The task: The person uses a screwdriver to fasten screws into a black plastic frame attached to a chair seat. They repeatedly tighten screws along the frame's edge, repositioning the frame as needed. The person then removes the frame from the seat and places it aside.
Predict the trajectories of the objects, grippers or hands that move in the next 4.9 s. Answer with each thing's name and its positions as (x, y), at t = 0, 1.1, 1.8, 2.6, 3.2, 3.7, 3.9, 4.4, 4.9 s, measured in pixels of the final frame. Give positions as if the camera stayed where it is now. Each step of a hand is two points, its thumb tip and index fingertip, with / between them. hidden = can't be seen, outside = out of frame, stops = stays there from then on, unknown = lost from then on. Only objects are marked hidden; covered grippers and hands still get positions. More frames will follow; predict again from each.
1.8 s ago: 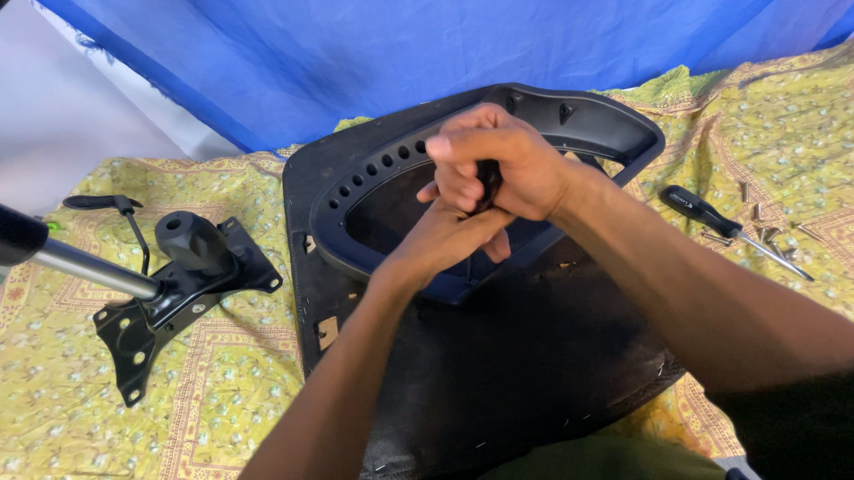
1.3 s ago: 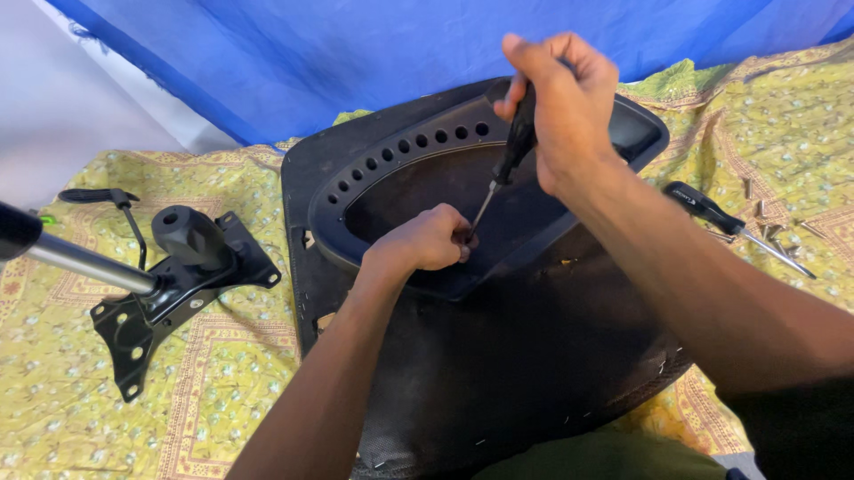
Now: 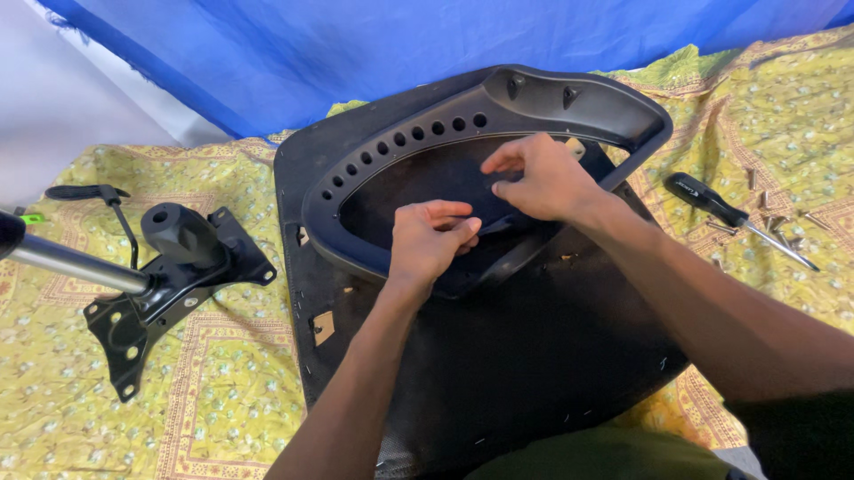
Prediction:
black plastic armrest frame with holes: (438, 131) (436, 134) (445, 135) (445, 135) (431, 136) (400, 157) (397, 182) (395, 234) (406, 207)
screwdriver with black ribbed handle: (499, 224) (499, 224) (499, 224) (499, 224) (471, 240) (480, 155) (482, 155) (493, 149) (488, 142)
left hand: (476, 221)/(472, 209) (552, 258)/(529, 215) (663, 223)/(669, 198) (514, 168)/(518, 154) (389, 181)/(376, 133) (374, 209)/(342, 181) (400, 240)/(349, 207) (426, 159)/(374, 111) (392, 151)/(371, 146)
right hand: (495, 195)/(486, 174) (580, 174)/(586, 166) (673, 207)/(672, 206) (597, 177)/(594, 166) (501, 246)/(486, 222) (493, 173)/(502, 164) (495, 168)/(503, 163) (504, 162)/(511, 150) (507, 152)/(513, 136)

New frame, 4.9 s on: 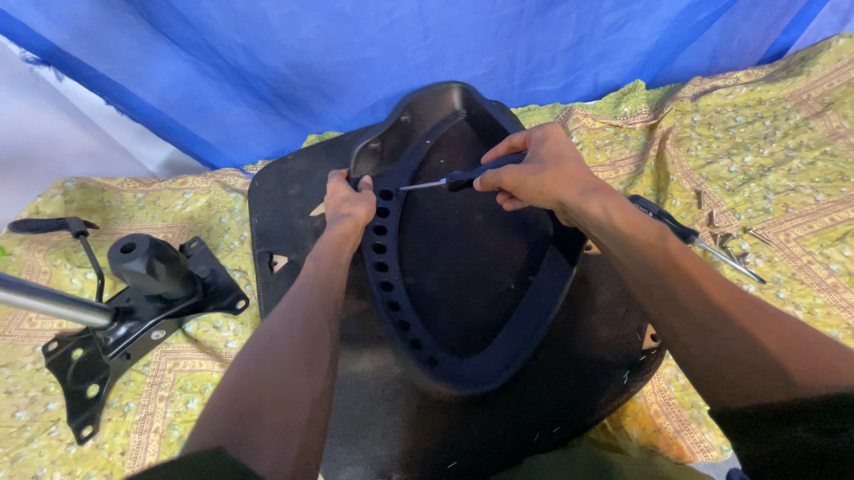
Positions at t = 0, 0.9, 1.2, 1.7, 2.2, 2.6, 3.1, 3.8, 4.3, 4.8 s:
black plastic armrest frame with holes: (380, 232) (417, 280) (448, 285) (500, 288) (499, 289) (513, 281) (522, 261) (540, 263) (537, 263) (538, 243)
screwdriver with black ribbed handle: (464, 179) (459, 191) (475, 180) (460, 198) (466, 192) (463, 191) (458, 195) (474, 182) (471, 195) (472, 197)
left hand: (367, 177)/(345, 172) (354, 191)/(330, 179) (352, 218)/(301, 208) (400, 254)/(320, 225) (456, 352)/(455, 271) (456, 361)/(451, 279) (487, 337)/(457, 265) (435, 267)/(417, 268) (446, 338)/(431, 279) (483, 316)/(444, 253)
right hand: (479, 182)/(484, 166) (472, 194)/(474, 169) (486, 182)/(490, 159) (470, 202)/(473, 178) (476, 196)/(481, 172) (475, 195)/(477, 170) (476, 197)/(478, 171) (488, 177)/(499, 145) (471, 174)/(481, 157) (469, 169)/(478, 160)

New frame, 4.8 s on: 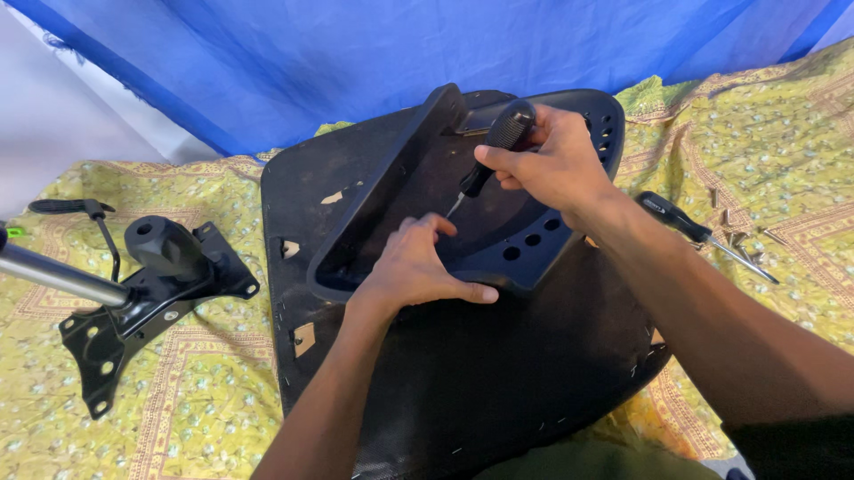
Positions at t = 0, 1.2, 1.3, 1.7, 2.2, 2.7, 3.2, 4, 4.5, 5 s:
black plastic armrest frame with holes: (548, 228) (574, 173) (568, 163) (575, 152) (540, 221) (538, 221) (539, 177) (560, 144) (550, 154) (548, 166)
screwdriver with black ribbed handle: (480, 173) (402, 183) (412, 182) (445, 171) (500, 177) (491, 178) (494, 182) (473, 208) (455, 237) (458, 244)
left hand: (491, 300)/(453, 237) (422, 183)/(425, 181) (433, 186)/(435, 182) (463, 175)/(463, 164) (485, 300)/(439, 246) (494, 297)/(445, 271) (490, 239)/(450, 226) (460, 229)/(452, 246) (444, 254)/(440, 257) (439, 261)/(444, 233)
right hand: (480, 152)/(490, 143) (508, 284)/(458, 267) (514, 279)/(464, 263) (470, 232)/(461, 194) (506, 144)/(506, 154) (495, 148)/(497, 157) (504, 157)/(503, 155) (477, 197)/(490, 197) (480, 224)/(494, 196) (482, 243)/(486, 222)

